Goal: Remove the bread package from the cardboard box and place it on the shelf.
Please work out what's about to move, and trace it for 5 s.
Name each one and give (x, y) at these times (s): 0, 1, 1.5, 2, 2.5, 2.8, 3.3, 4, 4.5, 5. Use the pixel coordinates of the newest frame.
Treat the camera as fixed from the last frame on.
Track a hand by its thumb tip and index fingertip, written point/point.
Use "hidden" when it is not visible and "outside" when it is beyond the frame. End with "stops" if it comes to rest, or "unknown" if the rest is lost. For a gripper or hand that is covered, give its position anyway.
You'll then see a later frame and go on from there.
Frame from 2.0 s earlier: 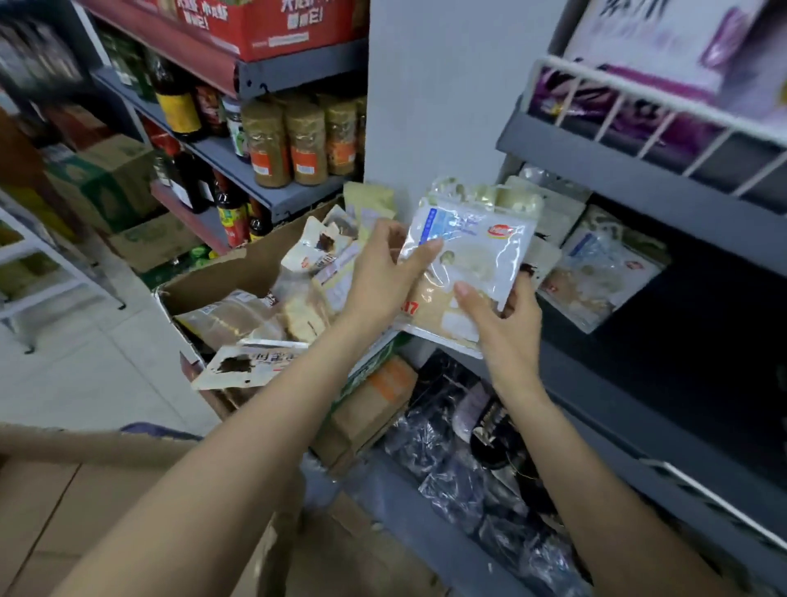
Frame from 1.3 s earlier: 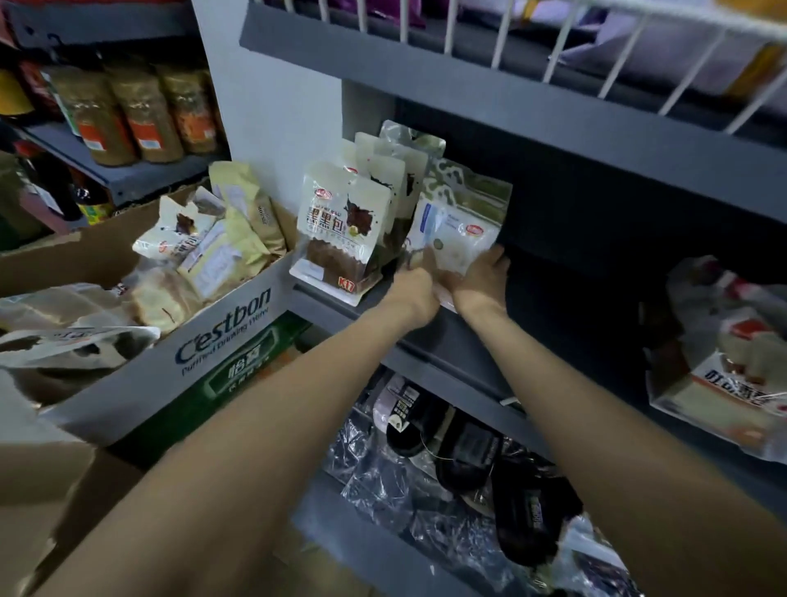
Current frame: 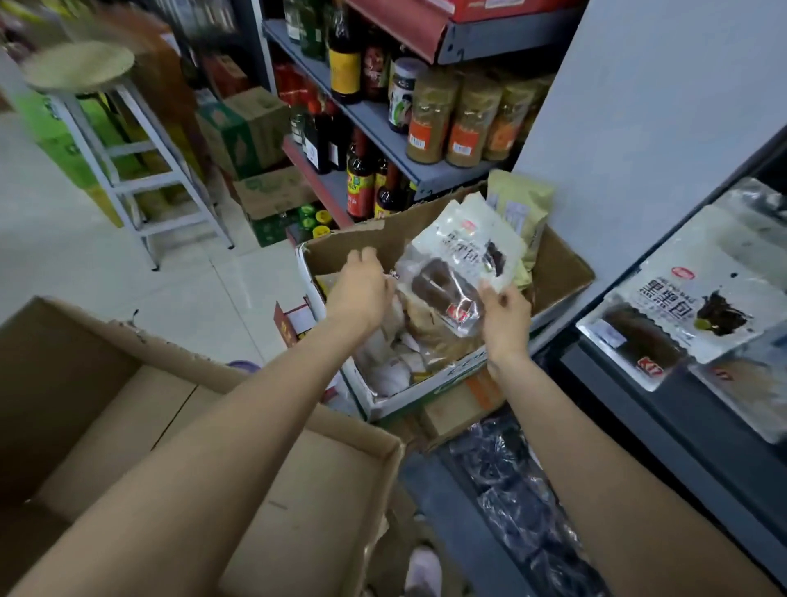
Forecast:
white chocolate-bread pouch: (457, 262) (548, 232) outside outside outside outside stops
white chocolate-bread pouch: (379, 322) (473, 227) (728, 426) outside outside outside outside outside stops
left hand: (384, 273)/(373, 253) (455, 194)/(456, 204) (637, 293)/(642, 266) outside outside outside outside (594, 346)/(583, 337) (439, 281)/(436, 263) (425, 243)/(424, 253)
right hand: (482, 280)/(473, 286) (560, 245)/(546, 244) outside outside outside outside outside (663, 388)/(642, 367) (486, 282)/(517, 251) (504, 250)/(502, 270)

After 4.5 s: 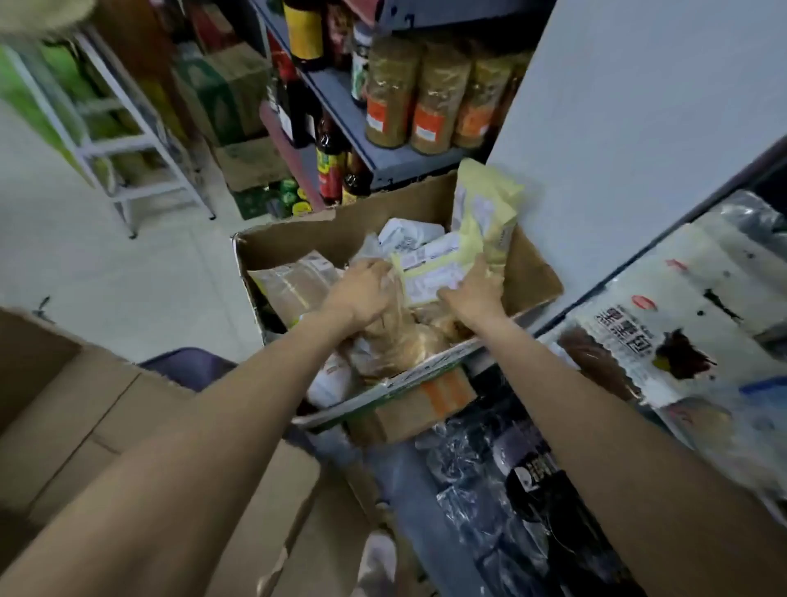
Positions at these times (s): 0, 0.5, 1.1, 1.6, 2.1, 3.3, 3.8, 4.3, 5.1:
pale yellow cake bag: (434, 267) (426, 261) (380, 338) hidden hidden hidden hidden hidden hidden
clear bag of golden bread: (385, 311) (382, 296) (341, 384) outside hidden hidden hidden hidden hidden
left hand: (384, 284)/(386, 263) (371, 241)/(370, 252) (272, 279)/(300, 303) unknown
right hand: (437, 288)/(479, 255) (459, 255)/(455, 277) (422, 396)/(408, 440) unknown

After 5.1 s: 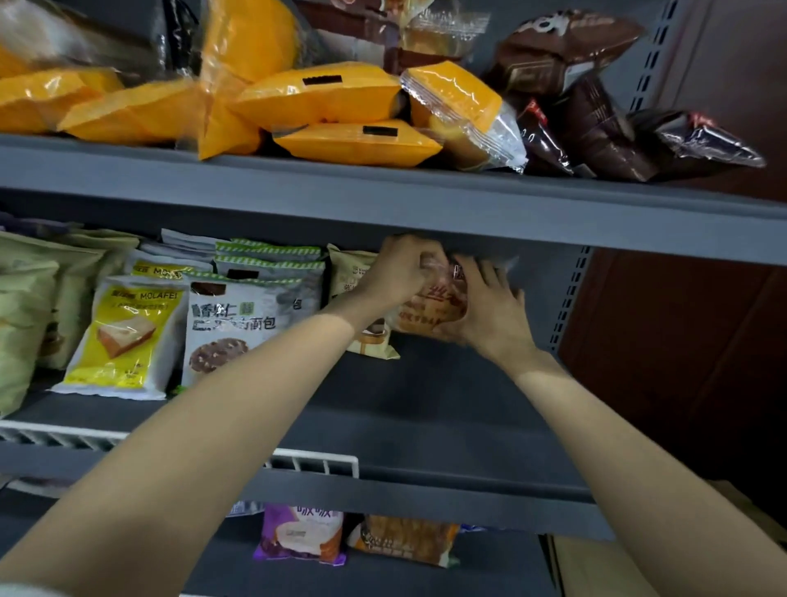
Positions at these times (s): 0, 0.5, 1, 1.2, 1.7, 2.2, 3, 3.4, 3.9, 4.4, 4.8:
clear bag of golden bread: (434, 302) (440, 328) (429, 326) (459, 325) stops
left hand: (442, 274)/(447, 273) (418, 308)/(427, 295) (418, 299)/(420, 279) (363, 284)/(369, 270) outside outside outside outside outside outside outside
right hand: (435, 325)/(454, 255) (468, 318)/(453, 290) (452, 317)/(443, 277) (405, 307)/(397, 280) outside outside outside outside outside outside outside

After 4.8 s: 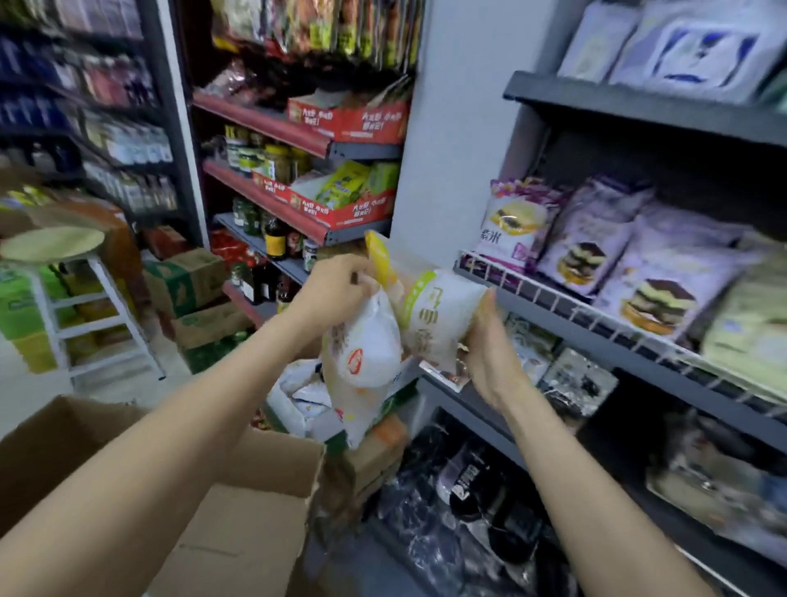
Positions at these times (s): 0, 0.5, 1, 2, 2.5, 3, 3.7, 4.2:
white and yellow pineapple bread bag: (427, 302) outside hidden outside outside outside outside outside
white and yellow pineapple bread bag: (364, 363) outside outside outside outside outside outside outside
left hand: (371, 280)/(366, 289) outside/(762, 340) outside outside outside outside outside outside
right hand: (483, 281)/(442, 286) outside unknown

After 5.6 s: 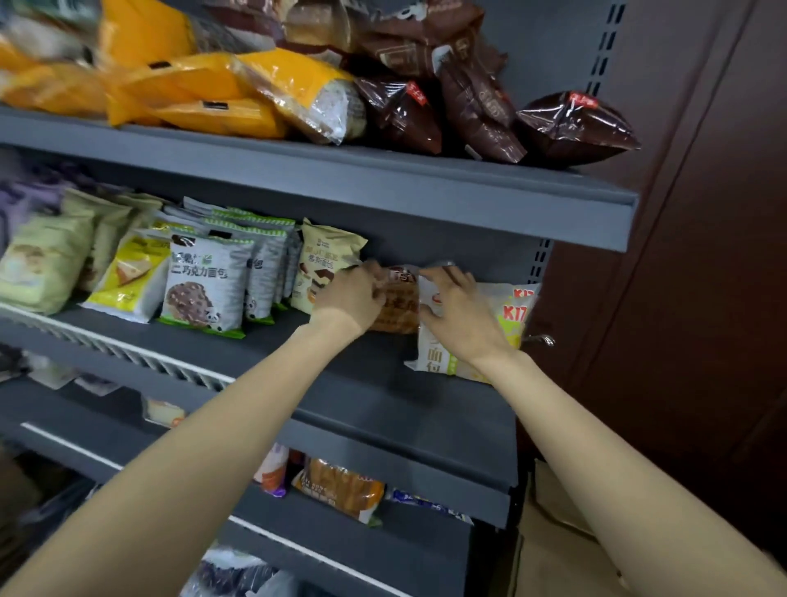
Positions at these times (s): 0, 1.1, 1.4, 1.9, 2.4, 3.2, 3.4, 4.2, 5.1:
white sandwich bread bag: hidden hidden outside outside outside outside outside outside (129, 279)
left hand: (377, 286)/(377, 273) outside outside outside outside outside outside outside outside
right hand: (421, 304)/(417, 267) outside outside outside outside outside outside outside (73, 244)/(132, 219)

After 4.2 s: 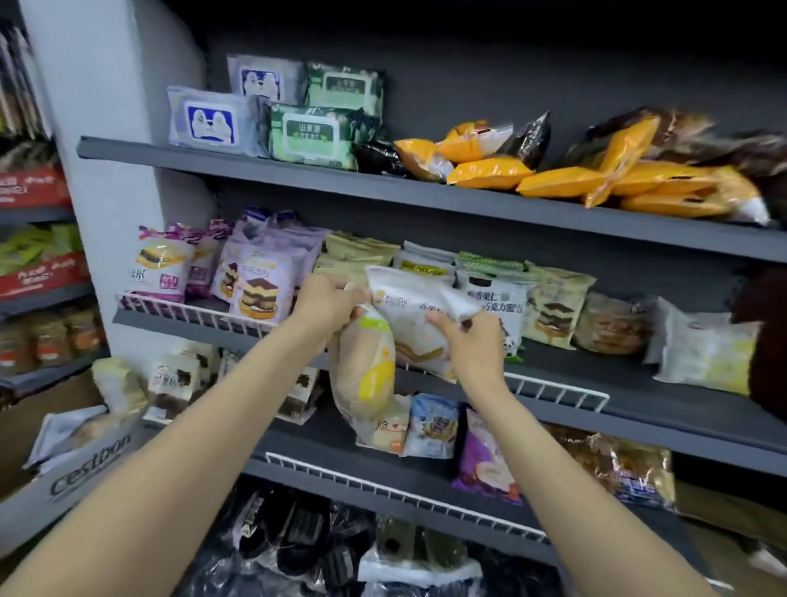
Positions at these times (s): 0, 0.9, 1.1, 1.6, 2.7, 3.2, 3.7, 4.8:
white and yellow pineapple bread bag: (364, 367) (374, 284) (429, 283) (701, 336) (768, 364) (772, 364) hidden hidden
white sandwich bread bag: (421, 320) (422, 313) (417, 312) (404, 309) (404, 309) (404, 309) (404, 309) hidden
left hand: (365, 289)/(360, 305) (348, 238)/(360, 247) (400, 241)/(416, 246) (647, 320)/(631, 297) (685, 345)/(677, 347) (490, 318)/(473, 320) (68, 393)/(54, 416) (45, 483)/(52, 477)
right hand: (429, 304)/(447, 324) (425, 286)/(462, 265) (449, 258)/(440, 268) (679, 338)/(669, 310) (709, 353)/(707, 316) (519, 326)/(505, 320) (128, 400)/(128, 407) (96, 443)/(96, 450)

